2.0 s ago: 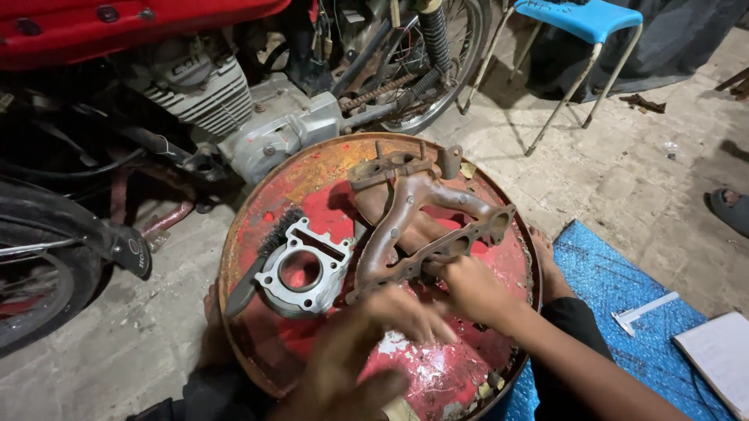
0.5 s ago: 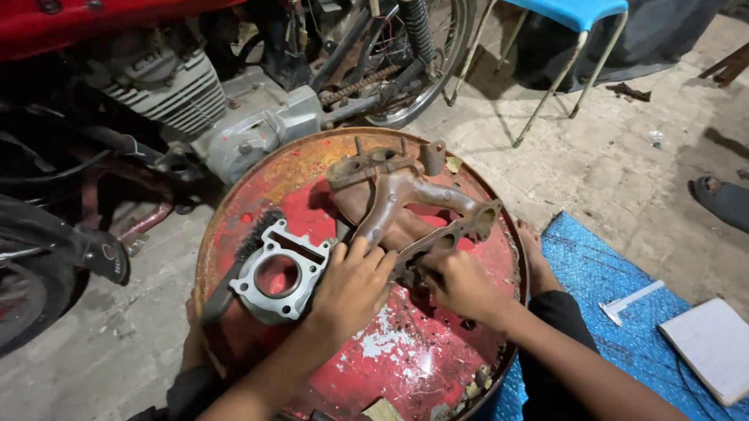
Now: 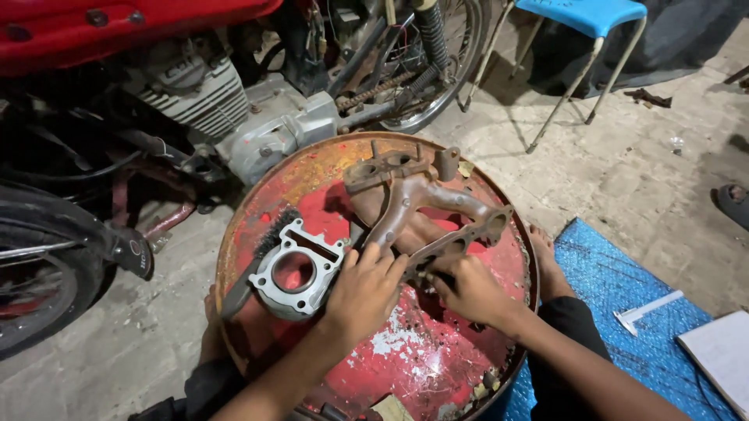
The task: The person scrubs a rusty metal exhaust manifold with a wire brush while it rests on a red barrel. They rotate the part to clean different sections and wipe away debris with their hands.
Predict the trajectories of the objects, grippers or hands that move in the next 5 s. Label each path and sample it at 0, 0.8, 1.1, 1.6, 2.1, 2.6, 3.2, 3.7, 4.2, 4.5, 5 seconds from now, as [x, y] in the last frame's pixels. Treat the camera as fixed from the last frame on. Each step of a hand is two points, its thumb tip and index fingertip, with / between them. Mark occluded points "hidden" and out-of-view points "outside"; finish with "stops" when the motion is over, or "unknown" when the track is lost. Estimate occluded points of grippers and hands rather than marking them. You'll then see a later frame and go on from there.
small dark piece of sandpaper: [435, 275] [423, 258] [456, 244] [446, 245] [418, 218] [414, 228] [419, 230] stops
right hand: [435, 283]/[432, 281] [430, 257]/[422, 256] [466, 250]/[456, 237] [453, 249]/[448, 245] [421, 225]/[422, 220] [418, 238]/[419, 235] [418, 236]/[421, 236] [420, 238]/[421, 239] [417, 235]/[419, 233] [423, 237]/[429, 235] [421, 240]/[425, 239]

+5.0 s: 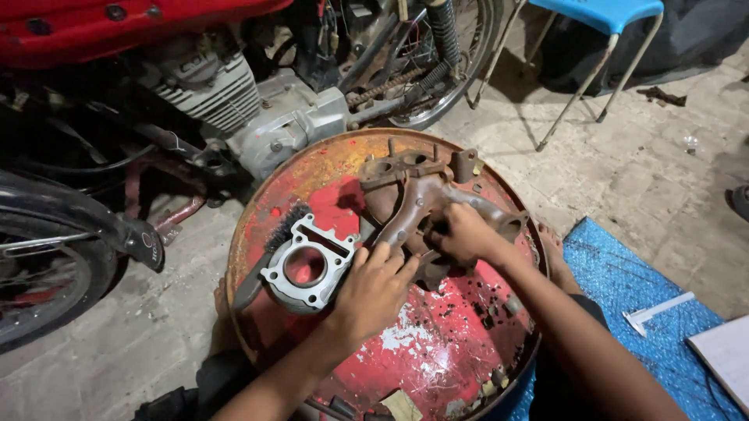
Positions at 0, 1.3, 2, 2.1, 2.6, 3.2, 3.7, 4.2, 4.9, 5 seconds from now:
small dark piece of sandpaper: [435, 229] [427, 240] [423, 254] [427, 247] [434, 240] [435, 238] [444, 234] [442, 235] [442, 229] [435, 240]
left hand: [405, 284]/[416, 257] [414, 301]/[422, 271] stops
right hand: [434, 240]/[438, 238] [420, 245]/[419, 232] [426, 254]/[421, 244] [430, 249]/[426, 245] [431, 244]/[427, 239] [433, 248]/[431, 236] [430, 237]/[425, 230] [429, 237]/[426, 233] [431, 235]/[425, 224] [426, 242]/[423, 234]

